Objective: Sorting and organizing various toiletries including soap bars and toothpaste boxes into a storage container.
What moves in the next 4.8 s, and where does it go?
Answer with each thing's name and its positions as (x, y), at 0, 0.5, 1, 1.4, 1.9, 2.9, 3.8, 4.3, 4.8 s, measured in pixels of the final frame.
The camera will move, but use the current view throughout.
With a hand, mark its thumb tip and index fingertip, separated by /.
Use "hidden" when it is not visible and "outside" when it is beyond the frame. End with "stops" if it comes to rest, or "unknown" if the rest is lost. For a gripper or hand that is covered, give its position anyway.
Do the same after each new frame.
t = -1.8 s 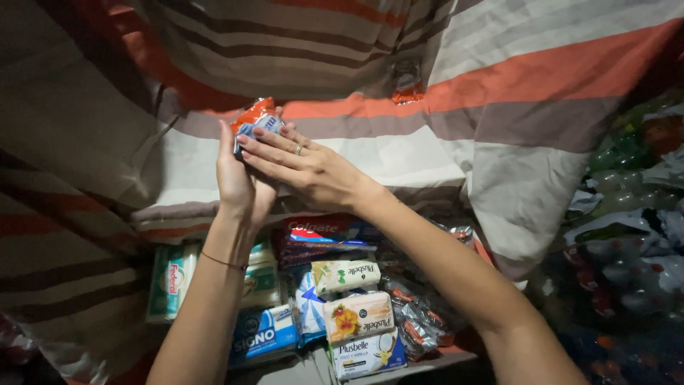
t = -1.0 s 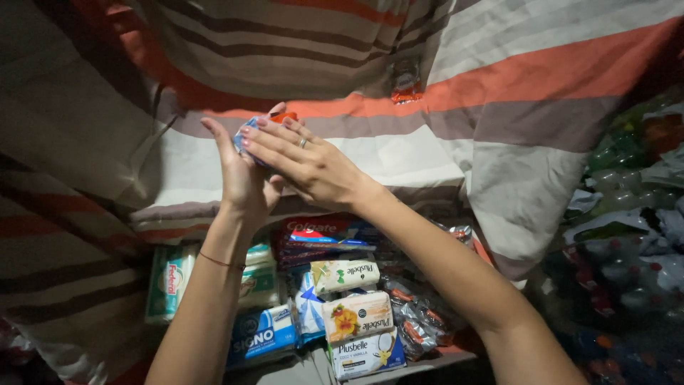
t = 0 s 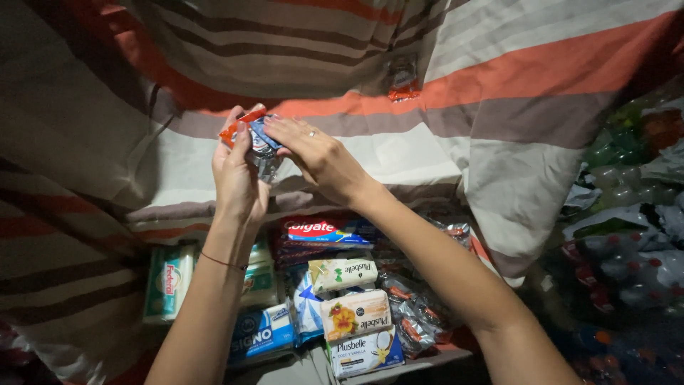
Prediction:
blue patterned cloth: (265, 135) (309, 178) (336, 141) (430, 83) (426, 114) (416, 191) (427, 198) (389, 134) (305, 148)
orange and clear steel scourer packet: (251, 139) (238, 130) (274, 108) (389, 77) (407, 87) stops
orange and clear steel scourer packet: hidden hidden hidden hidden hidden hidden (407, 217) (335, 129) (275, 128)
left hand: (240, 125)/(237, 112) (222, 126)/(198, 116) (264, 123)/(218, 101) (267, 129)/(240, 108) (273, 130)/(249, 109) (276, 129)/(255, 108) (279, 128)/(271, 111) (300, 138)/(283, 98) (297, 149)/(274, 102)
right hand: (274, 154)/(262, 126) (281, 129)/(285, 159) (310, 111)/(306, 101) (405, 49)/(398, 50) (430, 63)/(418, 63) (441, 207)/(428, 188) (424, 214)/(426, 215) (371, 114)/(375, 116) (283, 121)/(282, 115)

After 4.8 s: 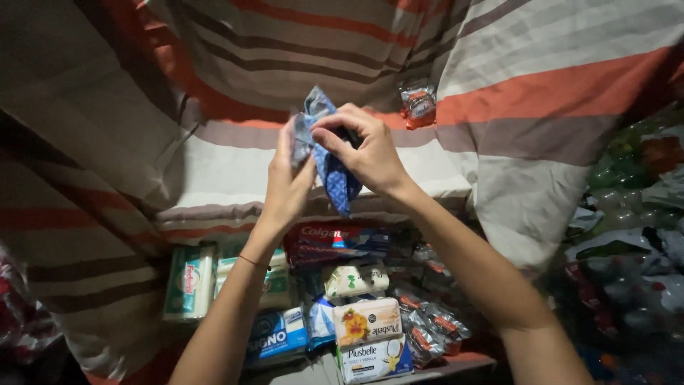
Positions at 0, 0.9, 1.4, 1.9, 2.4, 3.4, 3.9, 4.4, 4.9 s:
blue patterned cloth: (330, 158) (274, 172) (289, 137) (266, 156) (276, 136) (276, 153) (278, 134) (297, 125) (318, 156)
orange and clear steel scourer packet: (301, 139) (263, 139) (266, 142) (259, 135) (269, 146) (273, 154) (275, 158) (277, 130) (283, 132)
left hand: (319, 159)/(300, 115) (238, 138)/(275, 116) (238, 138)/(269, 119) (249, 131)/(265, 115) (237, 125)/(279, 112) (237, 121)/(308, 110) (240, 132)/(255, 110) (278, 130)/(244, 107) (296, 130)/(283, 128)
right hand: (312, 132)/(311, 127) (288, 185)/(270, 169) (316, 150)/(286, 125) (289, 174)/(264, 166) (287, 167)/(273, 127) (278, 177)/(264, 138) (272, 193)/(274, 124) (312, 149)/(298, 123) (319, 137)/(317, 144)

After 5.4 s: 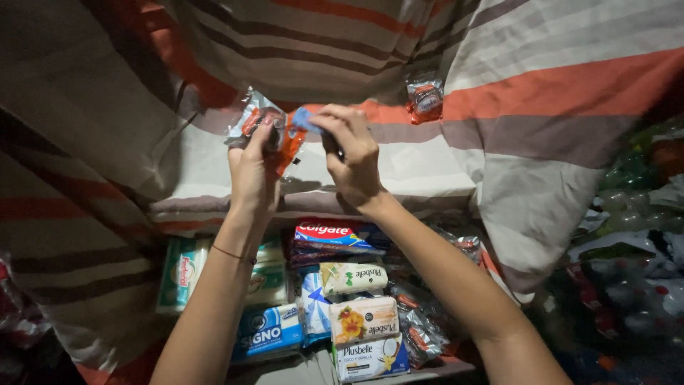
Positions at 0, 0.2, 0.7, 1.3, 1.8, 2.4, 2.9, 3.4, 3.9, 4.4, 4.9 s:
blue patterned cloth: (310, 124) (280, 138) (263, 170) (290, 116) (295, 136) (279, 134) (310, 126) (301, 103) (329, 149) (381, 192) (338, 185)
orange and clear steel scourer packet: (265, 130) (261, 132) (259, 129) (260, 134) (275, 118) (290, 118) (293, 167) (304, 157) (316, 228) (316, 228) (324, 226)
left hand: (269, 125)/(265, 121) (261, 119)/(274, 109) (219, 127)/(269, 107) (224, 125)/(252, 101) (224, 116)/(283, 104) (210, 131)/(279, 100) (255, 122)/(311, 107) (284, 120)/(307, 112) (288, 128)/(296, 139) (312, 136)/(304, 137) (291, 133)/(281, 122)
right hand: (324, 126)/(310, 120) (297, 150)/(279, 146) (288, 184)/(266, 177) (317, 140)/(290, 117) (287, 167)/(254, 154) (285, 172)/(251, 150) (294, 169)/(268, 131) (328, 123)/(301, 99) (296, 154)/(302, 134) (319, 181)/(319, 175) (313, 193)/(314, 184)

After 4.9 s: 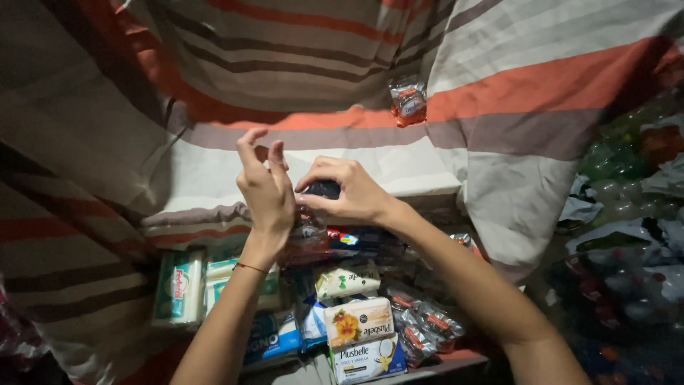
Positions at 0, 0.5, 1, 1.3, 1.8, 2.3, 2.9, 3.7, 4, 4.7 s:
blue patterned cloth: (323, 190) (407, 92) (450, 97) (466, 98) (450, 130) (450, 126) (442, 172) (404, 228) (430, 210) (312, 140)
orange and clear steel scourer packet: (308, 230) (363, 129) (406, 104) (406, 105) stops
orange and clear steel scourer packet: hidden hidden hidden hidden hidden hidden hidden (397, 253) (405, 232) (283, 135)
left hand: (274, 142)/(264, 132) (245, 144)/(261, 132) (254, 145)/(267, 132) (257, 147)/(267, 131) (255, 144)/(269, 131) (257, 143)/(272, 130) (264, 142)/(275, 133) (268, 139)/(283, 133) (274, 140)/(292, 141) (309, 158)/(276, 117)
right hand: (299, 199)/(299, 190) (378, 101)/(379, 96) (432, 84)/(415, 82) (429, 83)/(422, 83) (405, 126)/(404, 131) (406, 121)/(403, 122) (446, 192)/(425, 157) (393, 245)/(396, 243) (413, 223)/(418, 224) (284, 119)/(282, 119)

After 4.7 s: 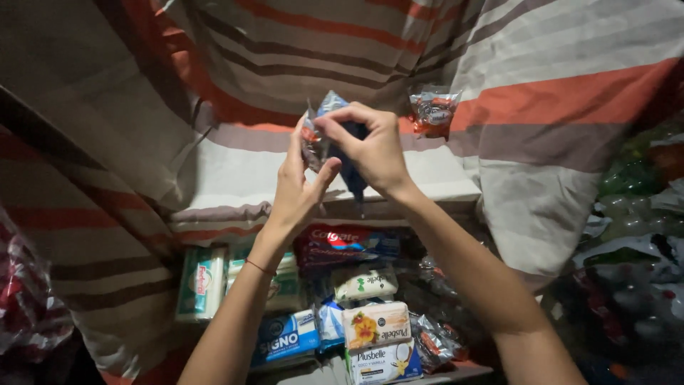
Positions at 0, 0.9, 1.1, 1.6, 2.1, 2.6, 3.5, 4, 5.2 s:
blue patterned cloth: (344, 144) (281, 151) (297, 160) (283, 150) (295, 130) (271, 145) (277, 146) (291, 124) (316, 149)
orange and clear steel scourer packet: (314, 139) (270, 142) (269, 139) (263, 148) (271, 146) (273, 146) (296, 132) (291, 163) (284, 133)
left hand: (337, 162)/(305, 121) (266, 138)/(291, 129) (251, 130)/(303, 127) (243, 145)/(272, 123) (251, 138)/(268, 132) (252, 130)/(287, 117) (239, 142)/(296, 111) (264, 135)/(291, 132) (295, 145)/(251, 115)
right hand: (318, 124)/(316, 123) (305, 168)/(278, 159) (294, 193)/(275, 181) (311, 162)/(287, 157) (318, 149)/(297, 130) (288, 178)/(271, 142) (286, 184)/(267, 148) (290, 169)/(292, 118) (320, 146)/(312, 140)

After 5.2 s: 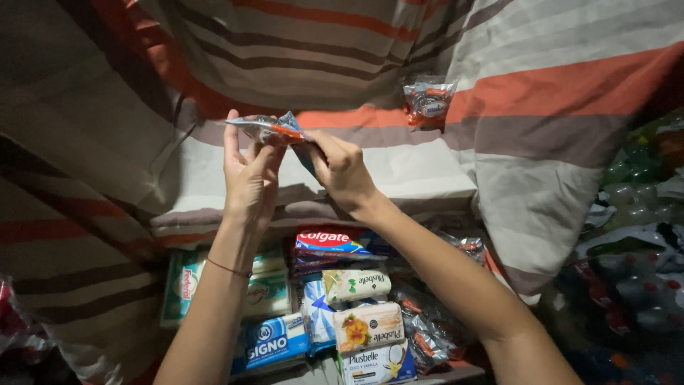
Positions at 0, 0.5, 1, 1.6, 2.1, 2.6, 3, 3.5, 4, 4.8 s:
blue patterned cloth: (301, 145) (317, 139) (273, 146) (279, 154) (278, 117) (253, 140) (267, 122) (259, 125) (269, 113) (282, 117)
orange and clear steel scourer packet: (268, 129) (244, 127) (249, 129) (249, 130) (256, 138) (252, 124) (254, 134) (262, 119) (268, 146) (285, 172)
left hand: (279, 142)/(234, 111) (243, 120)/(239, 118) (242, 128)/(264, 120) (228, 131)/(260, 117) (232, 128)/(256, 116) (219, 125)/(264, 119) (219, 126)/(262, 113) (209, 124)/(269, 108) (236, 131)/(264, 116) (254, 121)/(308, 123)
right hand: (306, 143)/(298, 137) (323, 132)/(317, 119) (282, 166)/(275, 162) (279, 179)/(259, 175) (296, 156)/(276, 126) (269, 198)/(249, 162) (297, 156)/(257, 136) (289, 158)/(250, 146) (284, 156)/(264, 126) (283, 162)/(263, 132)

